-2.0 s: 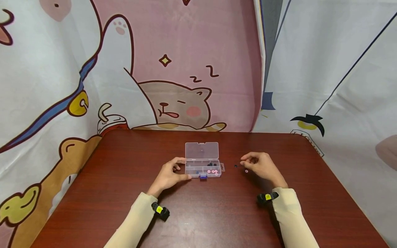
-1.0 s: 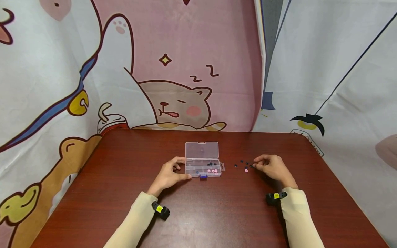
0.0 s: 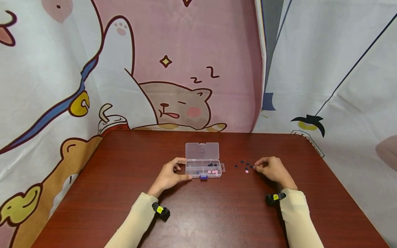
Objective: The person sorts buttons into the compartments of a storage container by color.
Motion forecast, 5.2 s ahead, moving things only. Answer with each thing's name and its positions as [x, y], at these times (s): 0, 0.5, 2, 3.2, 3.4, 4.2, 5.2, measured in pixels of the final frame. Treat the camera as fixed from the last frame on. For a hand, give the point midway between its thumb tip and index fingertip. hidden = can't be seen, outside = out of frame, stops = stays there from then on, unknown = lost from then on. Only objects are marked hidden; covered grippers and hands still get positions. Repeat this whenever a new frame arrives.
blue button: [254, 167] [254, 167] [245, 161] [223, 164] [221, 164] [208, 166] [203, 165]
right hand: [260, 168] [260, 168] [250, 161] [228, 166] [225, 167] [212, 167] [208, 167]

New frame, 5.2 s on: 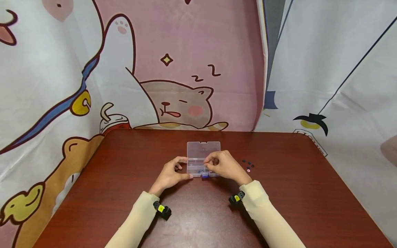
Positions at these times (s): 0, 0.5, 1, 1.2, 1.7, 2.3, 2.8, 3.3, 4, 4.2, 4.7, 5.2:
blue button: [204, 164] [199, 171] stops
right hand: [209, 166] [219, 162] [229, 161] [234, 160] [246, 158] [255, 164] [259, 167] [259, 167] [259, 167] [259, 166] [258, 165] [252, 164]

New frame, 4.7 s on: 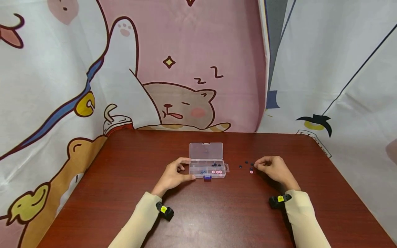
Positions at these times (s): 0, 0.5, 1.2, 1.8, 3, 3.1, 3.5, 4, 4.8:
black button: [254, 165] [250, 164] [240, 163] [231, 161] [219, 160] [216, 163] [216, 163] [216, 163] hidden
right hand: [261, 166] [255, 165] [246, 165] [236, 162] [224, 160] [224, 160] [226, 159] [234, 157] [248, 162]

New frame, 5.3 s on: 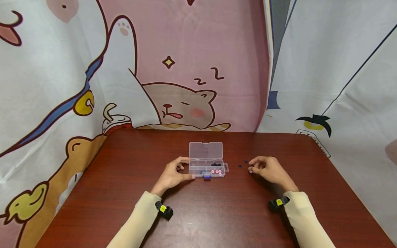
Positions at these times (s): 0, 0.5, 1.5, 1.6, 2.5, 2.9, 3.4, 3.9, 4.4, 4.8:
pink button: [251, 172] [251, 172] [251, 172] [251, 172] [249, 170] [247, 169] [242, 167] [236, 165] [227, 164] [222, 163]
right hand: [255, 168] [256, 172] [257, 173] [257, 173] [256, 172] [253, 171] [248, 168] [242, 167] [233, 165] [228, 165]

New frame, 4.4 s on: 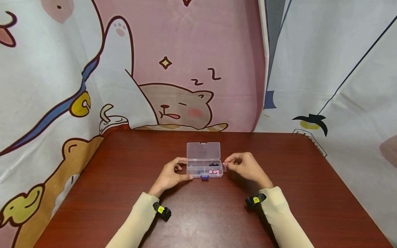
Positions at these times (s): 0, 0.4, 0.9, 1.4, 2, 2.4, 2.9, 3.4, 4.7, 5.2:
pink button: [225, 164] [220, 163] [216, 165] [215, 171] stops
right hand: [230, 165] [225, 165] [222, 168] [221, 167] [227, 164] [233, 160] [242, 158] [250, 161] [256, 164] [255, 164]

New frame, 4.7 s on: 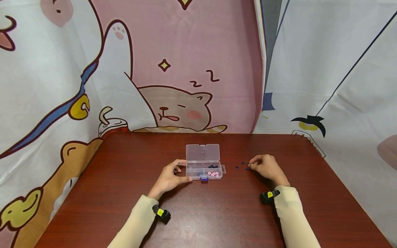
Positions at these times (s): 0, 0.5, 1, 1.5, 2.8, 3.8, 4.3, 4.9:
dark button: [249, 165] [249, 165] [249, 165] [249, 165] [252, 163] [260, 173] stops
right hand: [255, 165] [255, 165] [255, 165] [255, 166] [258, 163] [266, 171] stops

